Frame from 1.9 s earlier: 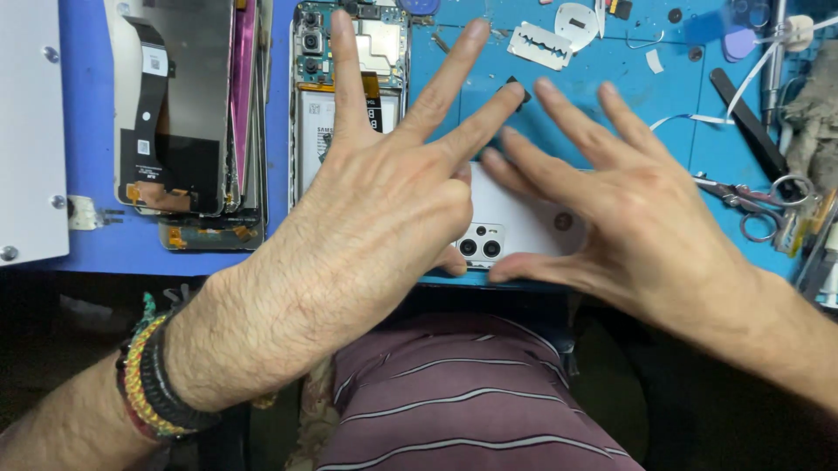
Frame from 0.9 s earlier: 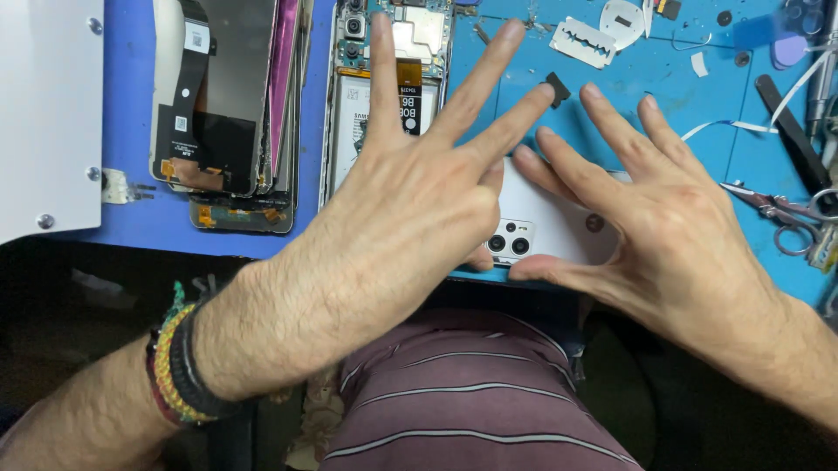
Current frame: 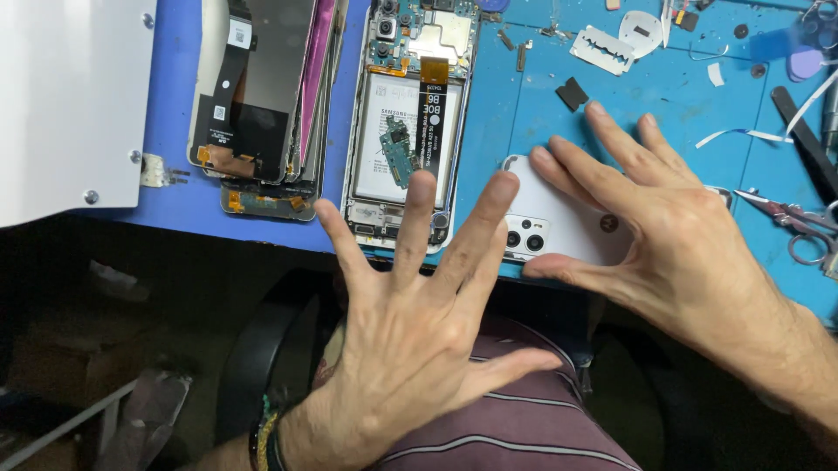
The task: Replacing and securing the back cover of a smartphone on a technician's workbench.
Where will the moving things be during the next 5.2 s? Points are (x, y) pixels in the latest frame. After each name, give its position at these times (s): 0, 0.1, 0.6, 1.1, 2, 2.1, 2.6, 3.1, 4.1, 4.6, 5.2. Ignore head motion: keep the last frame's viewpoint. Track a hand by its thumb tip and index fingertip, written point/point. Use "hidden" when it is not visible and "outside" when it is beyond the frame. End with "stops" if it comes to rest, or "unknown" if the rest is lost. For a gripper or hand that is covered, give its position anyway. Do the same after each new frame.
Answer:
white Motorola smartphone: (613, 220) (612, 220) (614, 223) (609, 233) (605, 232) (605, 233) (607, 236) (604, 235) (614, 229) stops
left hand: (565, 363)/(509, 218) (575, 358)/(507, 195) (519, 261)/(523, 138) (515, 262)/(500, 168) (500, 255)/(499, 190) (493, 258)/(497, 201) (496, 254)/(496, 197) (502, 263)/(517, 171) (518, 263)/(505, 168) (501, 270)/(507, 199) (502, 269)/(503, 189)
right hand: (543, 280)/(554, 150) (542, 285)/(551, 151) (549, 281)/(566, 174) (577, 280)/(519, 195) (566, 317)/(555, 259) (562, 324)/(563, 256) (559, 329)/(568, 249) (542, 249)/(556, 158) (702, 306)/(731, 189) (532, 283)/(576, 140) (609, 292)/(635, 166)

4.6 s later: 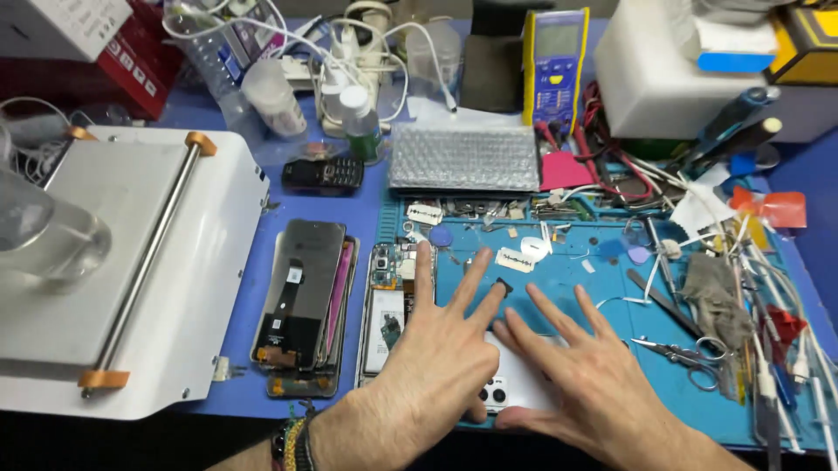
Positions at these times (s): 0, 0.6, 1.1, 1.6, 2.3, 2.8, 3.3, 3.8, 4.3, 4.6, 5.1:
white Motorola smartphone: (550, 372) (552, 374) (552, 379) (558, 392) (556, 428) (549, 422) (559, 421) (552, 425) (560, 419) (562, 414) (565, 414)
left hand: (475, 420)/(472, 359) (475, 418)/(467, 351) (470, 425)/(462, 359) (477, 435)/(466, 355) (475, 457)/(459, 386) (479, 458)/(474, 365) (478, 446)/(471, 379) (476, 458)/(471, 380) (476, 454)/(467, 369) stops
right hand: (501, 429)/(506, 315) (572, 437)/(561, 329) (592, 438)/(582, 338) (531, 450)/(517, 330) outside/(653, 385) outside/(497, 368) outside/(657, 390) outside/(510, 372) outside/(646, 384) outside/(646, 430) (643, 427)/(652, 387)

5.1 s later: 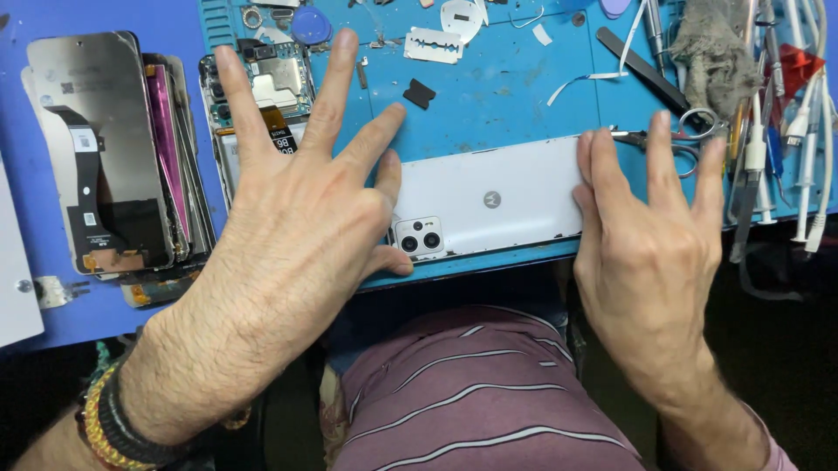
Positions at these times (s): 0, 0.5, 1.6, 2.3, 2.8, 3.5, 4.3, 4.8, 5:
left hand: (404, 268)/(374, 177) (399, 264)/(371, 188) (395, 258)/(361, 196) (395, 247)/(358, 159) (385, 254)/(383, 232) (461, 303)/(402, 245) (409, 245)/(412, 213) (460, 249)/(384, 131) (465, 287)/(398, 196)
right hand: (584, 189)/(594, 136) (612, 245)/(618, 188) (607, 251)/(608, 192) (518, 242)/(484, 169) (524, 240)/(485, 161) (501, 283)/(422, 248) (515, 256)/(435, 241) (520, 244)/(434, 241) (511, 258)/(439, 237)

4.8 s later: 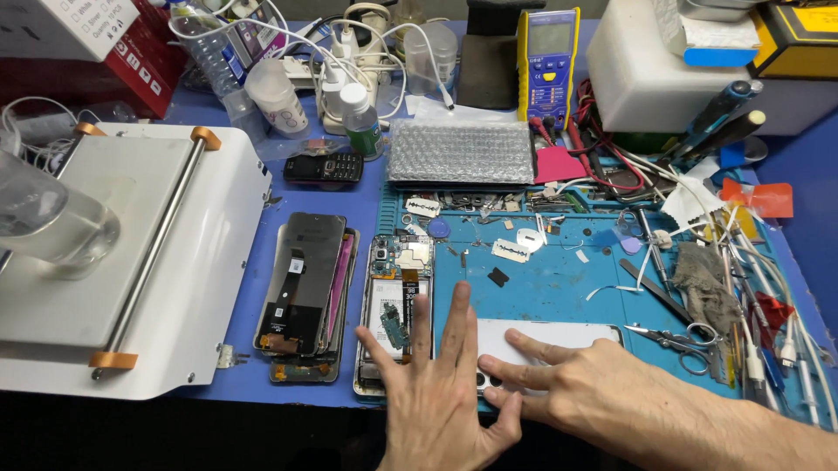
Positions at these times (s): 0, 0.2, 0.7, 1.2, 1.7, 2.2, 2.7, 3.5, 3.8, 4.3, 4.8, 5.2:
left hand: (512, 401)/(470, 305) (511, 442)/(471, 350) (519, 403)/(468, 306) (519, 459)/(471, 352) outside/(458, 391) (495, 401)/(456, 308) outside/(461, 368) (498, 461)/(462, 364) (488, 415)/(454, 317) outside/(457, 400) (497, 461)/(457, 351) (468, 399)/(469, 378)
right hand: (561, 405)/(491, 391) (553, 416)/(496, 388) (566, 428)/(517, 418) (586, 404)/(488, 376) (571, 428)/(488, 397) (571, 428)/(503, 410) (574, 430)/(489, 401) (571, 439)/(490, 402) (573, 430)/(503, 411) (566, 439)/(483, 407) (568, 423)/(491, 393) (544, 417)/(490, 391)

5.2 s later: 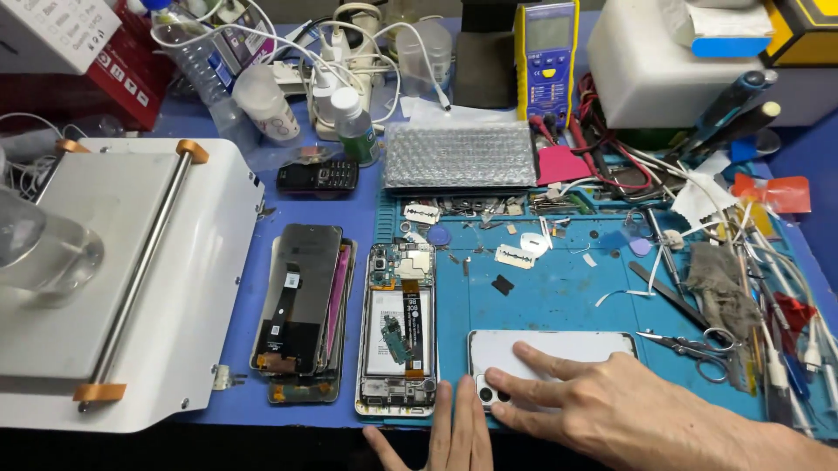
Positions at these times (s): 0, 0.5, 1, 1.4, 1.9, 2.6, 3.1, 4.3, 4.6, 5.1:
left hand: (480, 417)/(480, 395) (479, 424)/(482, 400) (523, 434)/(484, 341) (490, 437)/(489, 413) (520, 448)/(482, 353) (509, 418)/(458, 330) outside/(461, 404) (502, 430)/(460, 351) outside/(461, 419) (493, 450)/(465, 376)
right hand: (559, 433)/(502, 408) (565, 434)/(506, 410) (569, 439)/(516, 421) (575, 436)/(506, 411) (573, 443)/(509, 417) (577, 449)/(516, 431) (578, 452)/(493, 424) (584, 457)/(509, 434) (579, 457)/(492, 433) (584, 462)/(500, 439)

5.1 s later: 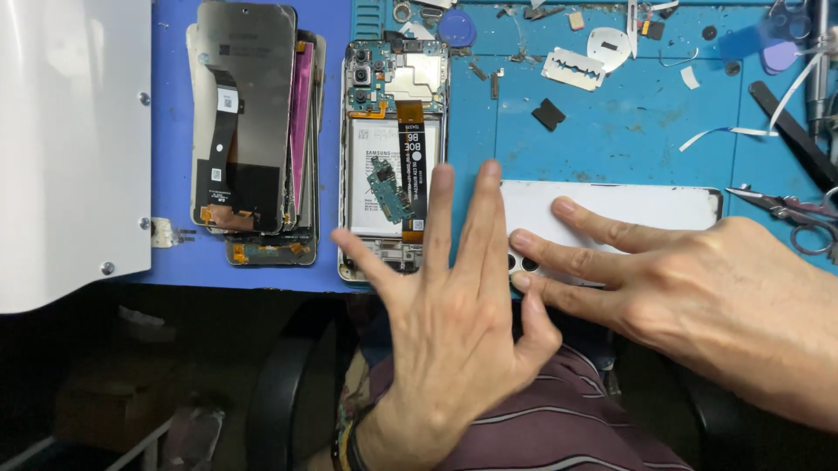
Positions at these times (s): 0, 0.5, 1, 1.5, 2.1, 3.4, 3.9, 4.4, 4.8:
left hand: (534, 290)/(508, 198) (539, 327)/(514, 216) (525, 380)/(495, 259) (537, 332)/(509, 218) (526, 370)/(494, 268) (536, 367)/(494, 244) (536, 396)/(494, 283) (547, 300)/(496, 183) (522, 364)/(487, 244)
right hand: (641, 307)/(537, 274) (633, 314)/(521, 266) (632, 303)/(526, 264) (634, 310)/(522, 265) (640, 299)/(527, 271) (636, 303)/(524, 274) (636, 301)/(523, 274) (619, 316)/(522, 275) (619, 312)/(520, 271)

